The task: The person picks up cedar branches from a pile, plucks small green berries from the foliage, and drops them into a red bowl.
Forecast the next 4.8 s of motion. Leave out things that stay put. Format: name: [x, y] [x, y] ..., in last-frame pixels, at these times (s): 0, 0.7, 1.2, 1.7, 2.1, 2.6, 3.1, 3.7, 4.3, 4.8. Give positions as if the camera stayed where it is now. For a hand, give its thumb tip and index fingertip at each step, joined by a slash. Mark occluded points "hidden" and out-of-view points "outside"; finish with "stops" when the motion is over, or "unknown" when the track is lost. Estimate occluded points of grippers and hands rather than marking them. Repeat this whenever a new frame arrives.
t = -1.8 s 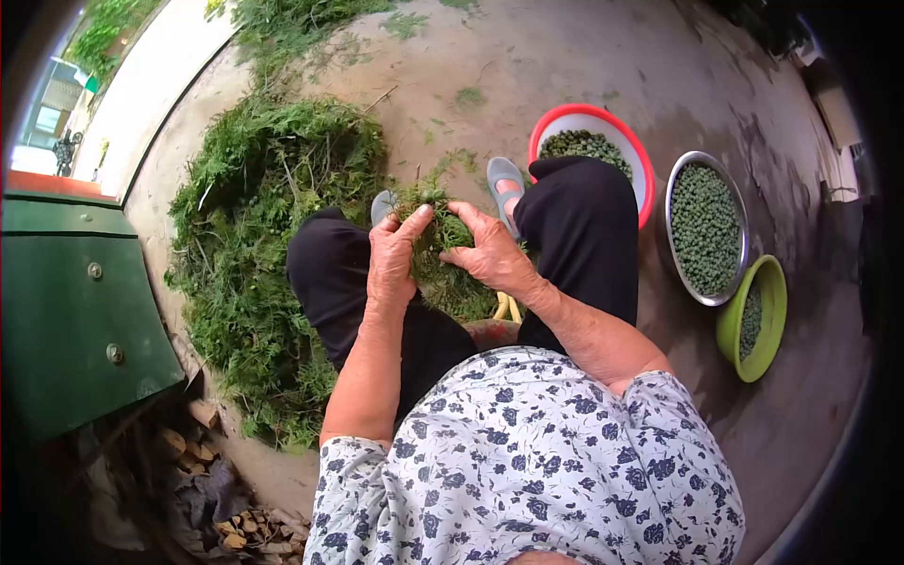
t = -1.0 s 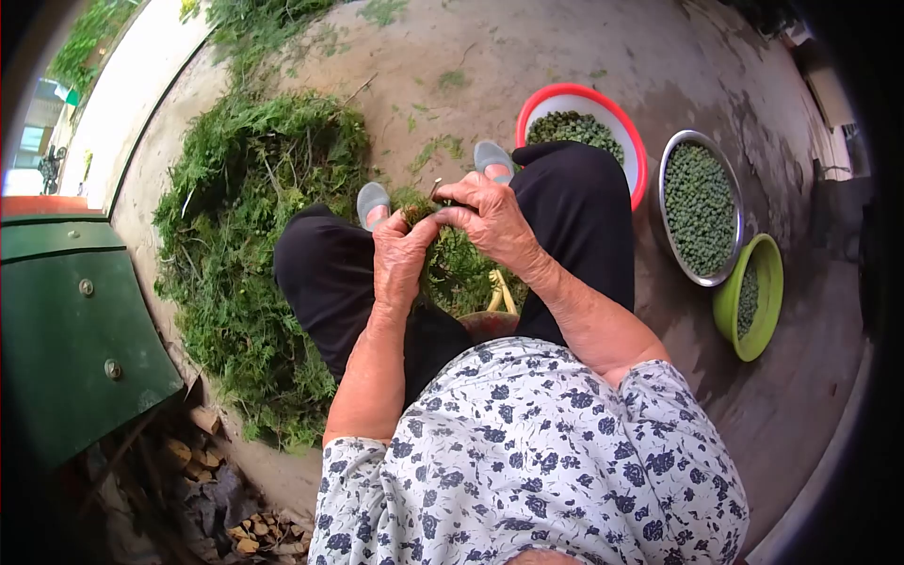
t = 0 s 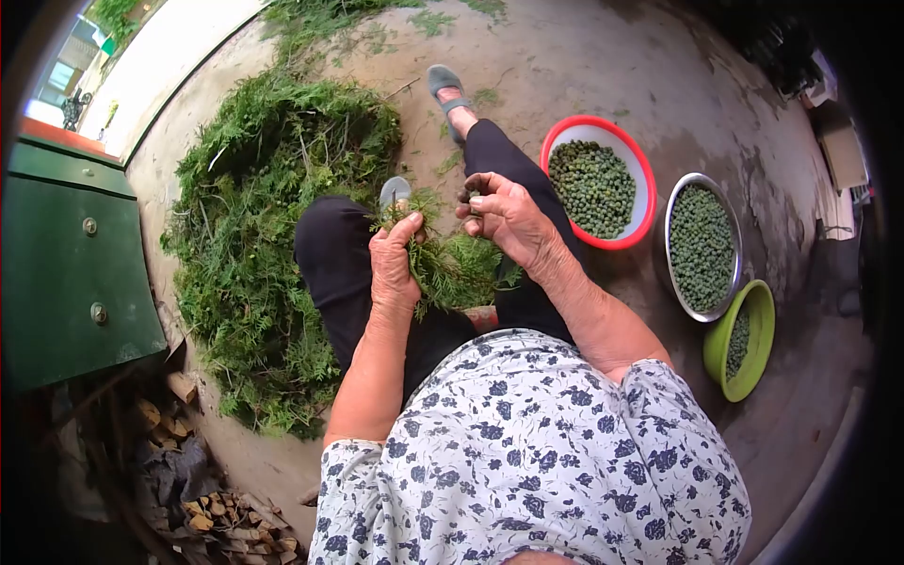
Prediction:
leafy cedar branch: [438, 257] [454, 253] [458, 245] [451, 233] [455, 228] [458, 213] [465, 205] [461, 208] [461, 216] [453, 208]
left hand: [417, 218]/[416, 215] [447, 213]/[447, 211] [442, 199]/[437, 196] [402, 184]/[420, 186] [397, 188]/[420, 188] [391, 173]/[424, 169] [454, 191]/[459, 188] [444, 187]/[441, 188] [464, 201]/[453, 191] [425, 183]/[440, 184]
right hand: [476, 187]/[470, 185] [462, 207]/[455, 201] [467, 194]/[460, 191] [628, 163]/[618, 162] [526, 218]/[517, 188] [479, 230]/[478, 198] [487, 215]/[484, 192] [474, 234]/[474, 211] [486, 224]/[485, 212] [576, 179]/[578, 169]

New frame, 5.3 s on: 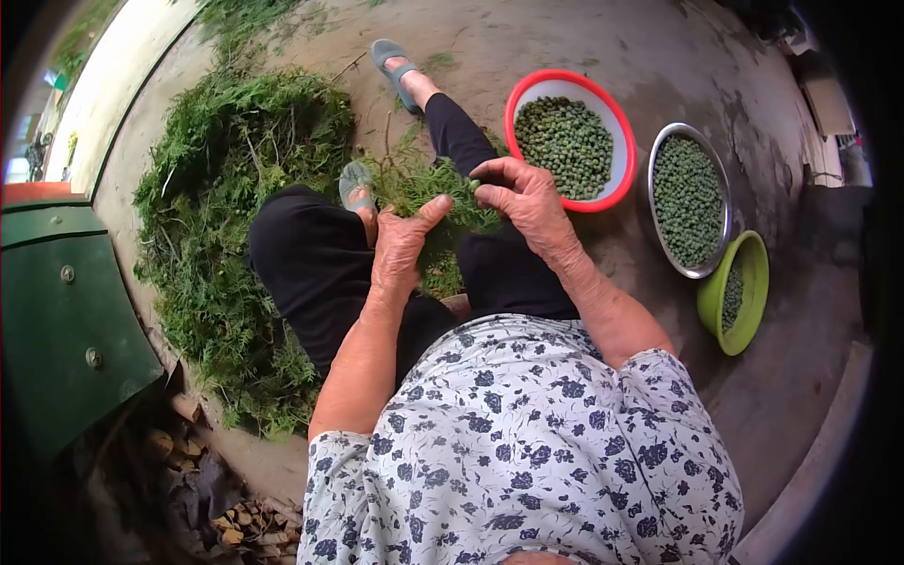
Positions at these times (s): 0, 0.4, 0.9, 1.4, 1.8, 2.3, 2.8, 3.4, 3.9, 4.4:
leafy cedar branch: [427, 195] [425, 206] [416, 206] [414, 202] [420, 193] [476, 150] [462, 152] [441, 158] [483, 143] [495, 155]
left hand: [449, 199]/[441, 179] [440, 207]/[432, 185] [392, 182]/[405, 182] [402, 179]/[411, 180] [388, 175]/[396, 164] [435, 201]/[437, 187] [428, 202]/[423, 194] [435, 205]/[416, 213] [405, 199]/[409, 191] [385, 188]/[391, 188]
right hand: [481, 191]/[474, 177] [470, 193]/[466, 181] [603, 140]/[619, 123] [439, 216]/[444, 178] [430, 196]/[421, 183] [484, 157]/[475, 159] [469, 150]/[451, 151] [449, 158]/[445, 145] [498, 131]/[476, 142] [512, 157]/[482, 179]

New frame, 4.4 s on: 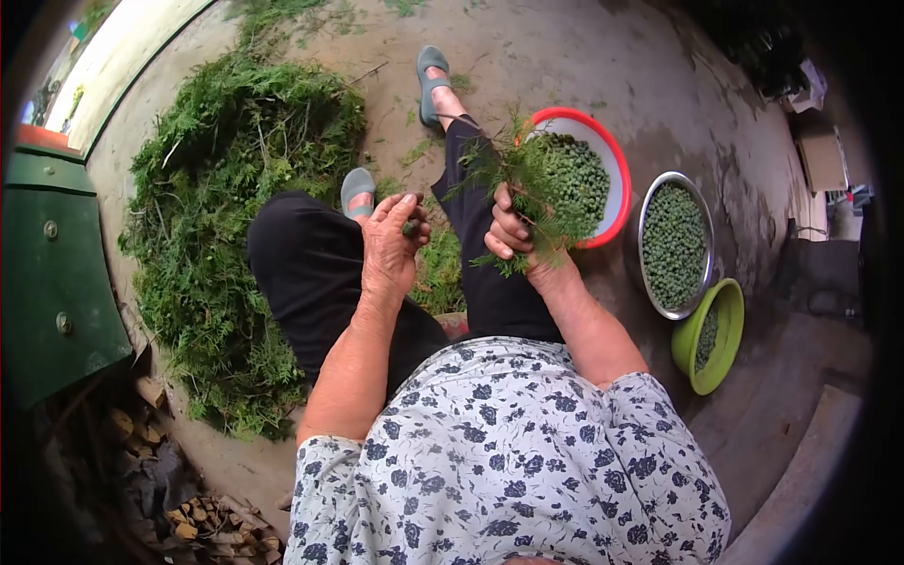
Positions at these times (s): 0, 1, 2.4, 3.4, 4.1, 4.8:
leafy cedar branch: [523, 184] [366, 38] hidden hidden hidden hidden
thin cedar twig with berries: hidden hidden hidden [372, 148] [418, 255] [426, 268]
left hand: [408, 198]/[413, 199] [210, 116]/[219, 110] [204, 148]/[219, 130] [267, 144]/[271, 134] [419, 215]/[425, 216] [388, 225]/[402, 226]
right hand: [537, 187]/[507, 204] [388, 33]/[384, 34] [353, 173]/[361, 175] [377, 94]/[378, 105] [431, 226]/[432, 211] [624, 165]/[621, 158]

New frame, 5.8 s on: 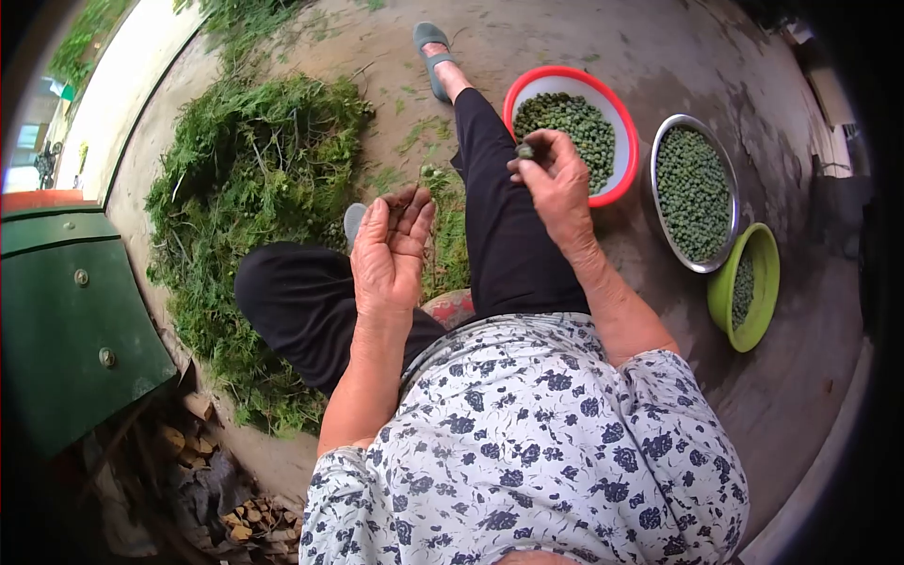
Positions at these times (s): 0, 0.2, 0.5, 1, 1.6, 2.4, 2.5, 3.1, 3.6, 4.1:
thin cedar twig with berries: [421, 205] [428, 206] [422, 209] [425, 236] [423, 239] [425, 236] [426, 241] [404, 242] [405, 236] [401, 224]
left hand: [374, 202]/[392, 201] [379, 208]/[395, 208] [382, 211]/[396, 209] [437, 232]/[433, 219] [415, 220]/[413, 226] [439, 229]/[433, 229] [444, 230]/[438, 231] [370, 209]/[374, 213] [339, 209]/[348, 211] [322, 210]/[334, 203]
right hand: [518, 161]/[525, 142] [510, 187]/[507, 161] [450, 207]/[439, 198] [451, 217]/[445, 208] [438, 253]/[443, 223] [442, 202]/[439, 216] [449, 195]/[446, 216] [612, 122]/[611, 116] [577, 124]/[567, 129] [438, 227]/[435, 229]

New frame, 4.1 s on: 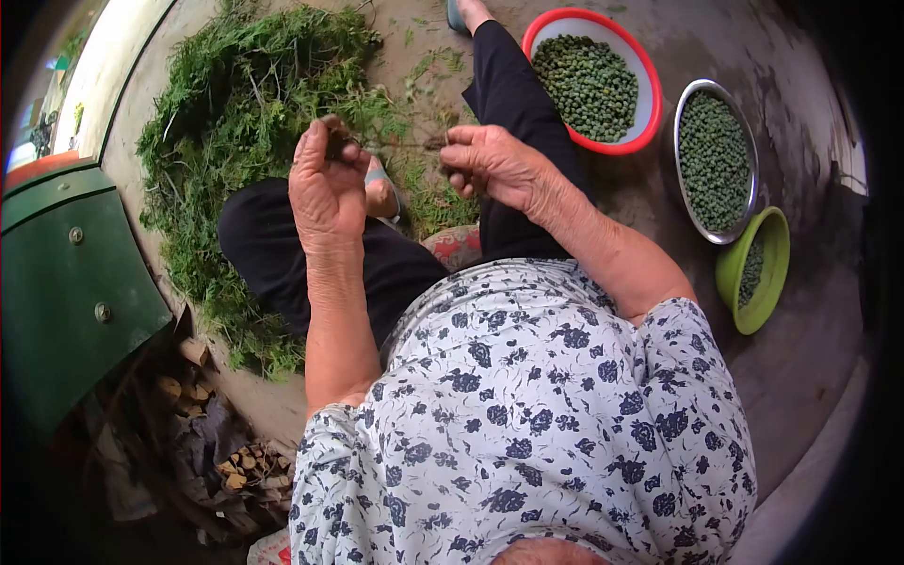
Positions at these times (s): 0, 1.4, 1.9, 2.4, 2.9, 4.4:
thin cedar twig with berries: [400, 145] [380, 93] [363, 161] [382, 178] [395, 180] [394, 130]
left hand: [310, 128]/[324, 121] [338, 74]/[336, 64] [346, 107]/[355, 83] [380, 143]/[346, 91] [392, 145]/[377, 90] [348, 96]/[348, 80]
right hand: [443, 151]/[440, 154] [381, 130]/[377, 116] [402, 159]/[408, 146] [372, 147]/[366, 115] [406, 128]/[400, 120] [397, 128]/[400, 119]

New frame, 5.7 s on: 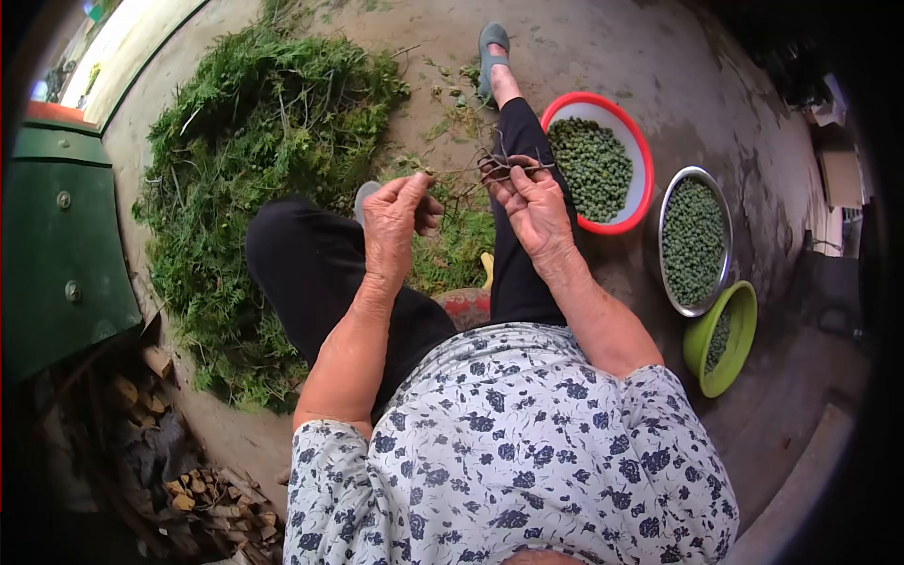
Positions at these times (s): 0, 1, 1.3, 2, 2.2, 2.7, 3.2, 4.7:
thin cedar twig with berries: [483, 144] [418, 186] [408, 190] [417, 180] [416, 182] [424, 178] [431, 178] [485, 184]
left hand: [421, 177]/[431, 185] [425, 190]/[427, 171] [421, 184]/[416, 177] [443, 195]/[445, 192] [447, 195]/[447, 190] [467, 205]/[460, 198] [472, 203]/[480, 195] [515, 195]/[506, 189]
right hand: [515, 166]/[514, 160] [452, 239]/[437, 224] [446, 249]/[432, 238] [449, 187]/[452, 190] [468, 183]/[461, 179] [465, 175]/[472, 163] [457, 178]/[472, 174] [605, 149]/[602, 135]

